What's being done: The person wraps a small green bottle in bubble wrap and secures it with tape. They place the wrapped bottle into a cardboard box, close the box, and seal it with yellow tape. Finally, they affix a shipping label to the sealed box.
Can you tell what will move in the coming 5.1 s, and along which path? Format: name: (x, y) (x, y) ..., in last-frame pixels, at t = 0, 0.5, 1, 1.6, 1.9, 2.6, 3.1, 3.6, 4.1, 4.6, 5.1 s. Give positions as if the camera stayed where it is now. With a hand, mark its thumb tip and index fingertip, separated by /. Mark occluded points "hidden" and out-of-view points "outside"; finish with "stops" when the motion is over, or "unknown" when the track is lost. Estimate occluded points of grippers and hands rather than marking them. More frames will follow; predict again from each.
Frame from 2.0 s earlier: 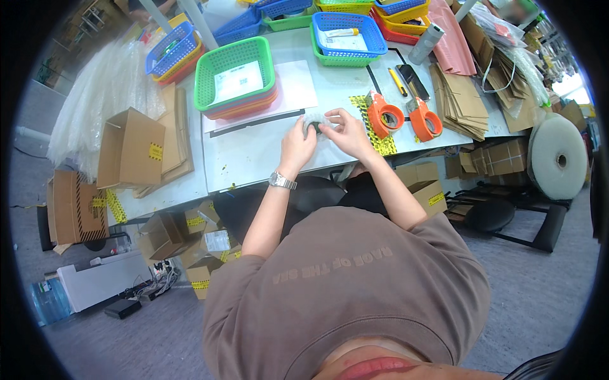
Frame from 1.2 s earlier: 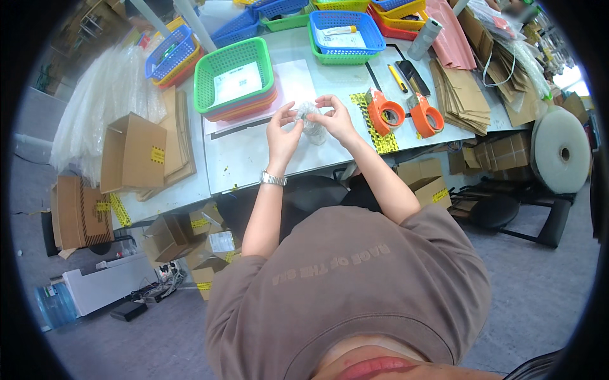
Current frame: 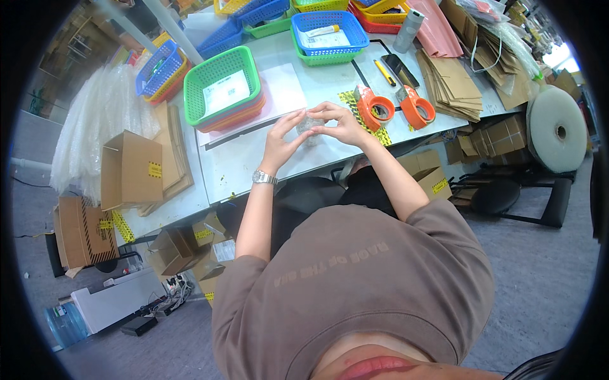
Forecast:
bubble-wrapped green bottle: (310, 127) (333, 135) (329, 141) (326, 141) (327, 144) (296, 116) (299, 120) (307, 122) (287, 135) (309, 158) (309, 178)
orange dispenser with clear tape: (375, 108) (377, 107) (408, 110) (374, 143) (369, 149) (346, 138) (328, 134) (337, 135) (360, 118) (362, 104) (362, 104)
left hand: (311, 133)/(306, 112) (338, 142)/(337, 130) (351, 158)/(354, 148) (351, 156)/(355, 145) (349, 156)/(342, 134) (301, 113)/(294, 96) (296, 115)/(295, 99) (324, 98)/(307, 107) (296, 117)/(273, 116) (286, 140)/(291, 162) (284, 159)/(324, 175)
right hand: (314, 132)/(307, 117) (360, 122)/(373, 91) (420, 114)/(407, 106) (371, 137)/(371, 126) (366, 146)/(366, 132) (354, 147)/(343, 116) (331, 143)/(321, 119) (343, 140)/(333, 121) (356, 123)/(354, 109) (314, 171)/(316, 152) (322, 169)/(308, 154)

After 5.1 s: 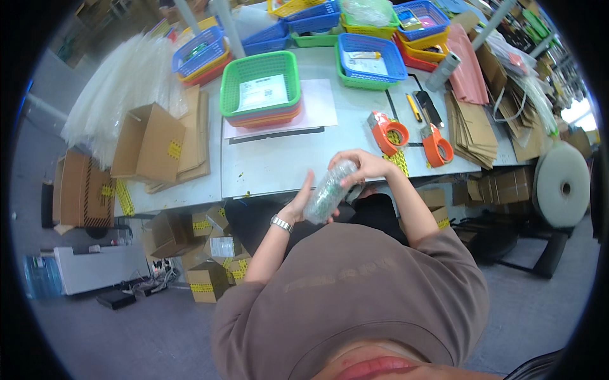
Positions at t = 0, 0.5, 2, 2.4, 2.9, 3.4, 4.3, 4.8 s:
bubble-wrapped green bottle: (329, 192) (319, 84) stops
small cardboard box: (474, 127) (474, 127) (475, 127) (475, 126) (489, 127) (382, 143) (326, 158) (349, 153)
left hand: (307, 169)/(340, 192) (296, 173)/(309, 179) (293, 194)/(297, 198) (294, 196)/(298, 198) (288, 195)/(291, 197) (283, 148)/(280, 138) (285, 140)/(277, 141) (337, 181)/(331, 148)
right hand: (343, 186)/(332, 169) (324, 125)/(330, 99) (463, 140)/(467, 152) (460, 136)/(464, 149) (494, 136)/(487, 138) (415, 171)/(420, 174) (354, 152)/(369, 126) (367, 123)/(367, 111)

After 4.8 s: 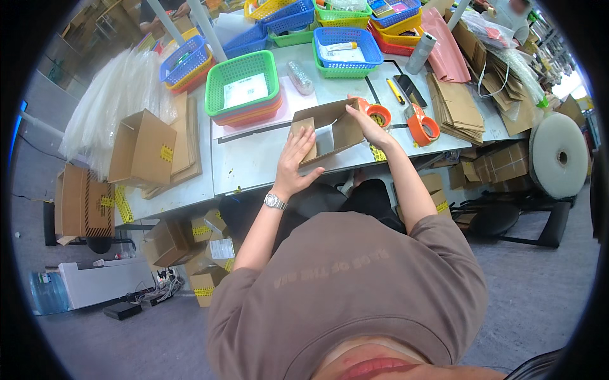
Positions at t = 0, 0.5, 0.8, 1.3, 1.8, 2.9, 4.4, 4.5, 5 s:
orange dispenser with yellow tape: (422, 126) (422, 126) (422, 126) (422, 126) (422, 126) (422, 126) (416, 100) (393, 89) (327, 104)
small cardboard box: (326, 131) (314, 130) (315, 131) (314, 135) (313, 136) (318, 133) (319, 133) (317, 133) (319, 143)
left hand: (322, 164)/(313, 132) (302, 142)/(304, 134) (295, 129)/(267, 115) (298, 130)/(272, 118) (304, 135)/(274, 114) (315, 148)/(311, 126) (326, 156)/(314, 121) (326, 154)/(313, 121) (281, 121)/(294, 115)
right hand: (347, 106)/(348, 97) (324, 116)/(328, 101) (347, 98)/(339, 92) (323, 136)/(324, 118) (321, 139)/(325, 111) (340, 117)/(346, 113) (410, 113)/(427, 100) (390, 104)/(400, 84) (337, 114)/(323, 90)

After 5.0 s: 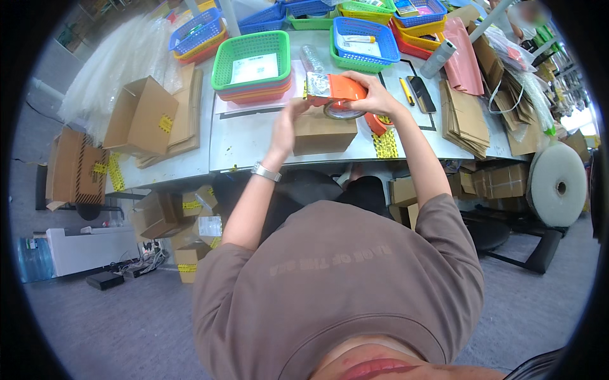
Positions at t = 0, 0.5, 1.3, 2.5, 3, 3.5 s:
orange dispenser with yellow tape: (341, 94) (330, 97) (318, 104) (347, 95) (390, 110) (363, 147)
small cardboard box: (324, 131) (324, 131) (324, 131) (324, 132) (326, 123) (308, 122)
left hand: (291, 103)/(304, 100) (292, 97)/(290, 95) (284, 118)/(257, 125) (307, 130)/(299, 99) (308, 129)/(304, 100) (329, 149)/(334, 122)
right hand: (348, 106)/(338, 80) (341, 108)/(331, 82) (331, 113)/(323, 90) (355, 113)/(344, 91) (400, 127)/(390, 103) (361, 164)/(365, 136)

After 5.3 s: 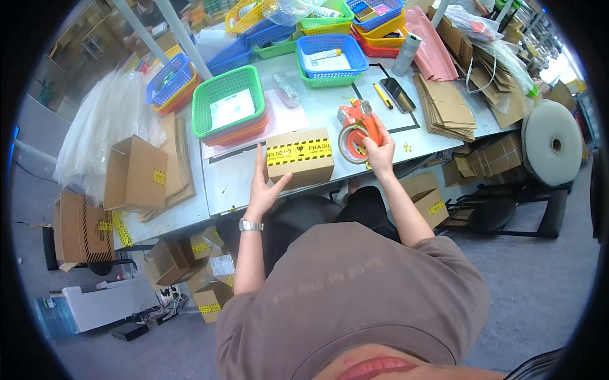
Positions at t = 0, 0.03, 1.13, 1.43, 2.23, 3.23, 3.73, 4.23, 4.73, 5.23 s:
orange dispenser with yellow tape: (360, 135) (364, 133) (356, 153) (380, 151) (360, 162) (383, 172) (410, 127) (402, 131) stops
small cardboard box: (300, 158) (300, 156) (318, 147) (318, 147) (315, 151) (304, 145) (302, 144) (312, 143) (297, 148) (297, 148)
left hand: (289, 172)/(272, 148) (292, 175)/(274, 150) (324, 131)/(327, 145) (295, 115)/(297, 125) (297, 149)/(290, 149) (323, 148)/(321, 113) (325, 146)/(323, 115) (282, 134)/(274, 120) (267, 167)/(249, 157) (275, 190)/(268, 178)
right hand: (365, 139)/(372, 114) (369, 137)/(376, 111) (369, 171)/(349, 138) (389, 169)/(371, 133) (362, 177)/(355, 149) (362, 183)/(356, 170) (403, 135)/(407, 116) (367, 138)/(364, 132) (303, 112)/(307, 107) (295, 90)/(308, 85)

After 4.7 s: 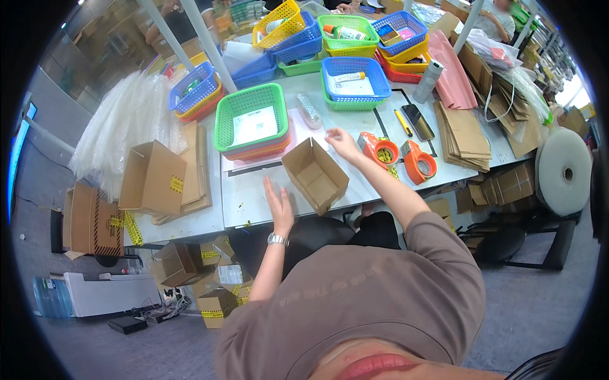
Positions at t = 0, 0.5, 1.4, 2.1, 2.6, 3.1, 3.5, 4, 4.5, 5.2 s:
bubble-wrapped green bottle: (308, 110) (315, 114) (319, 167) (338, 177) (338, 184) (335, 184) (339, 185) (344, 174) (339, 188) (339, 188)
small cardboard box: (315, 176) (315, 176) (331, 183) (338, 180) (337, 179) (334, 180) (338, 178) (340, 171) (341, 183) (341, 183)
left hand: (284, 190)/(267, 178) (290, 214)/(285, 202) (325, 194)/(325, 182) (332, 195)/(329, 184) (335, 196)/(332, 182) (247, 144)/(248, 133) (323, 188)/(323, 164) (343, 189)/(334, 183) (335, 215)/(324, 180) outside/(240, 367)
right hand: (322, 137)/(327, 132) (316, 114)/(329, 109) (319, 172)/(313, 145) (350, 177)/(352, 163) (332, 173)/(331, 168) (351, 180)/(345, 163) unknown

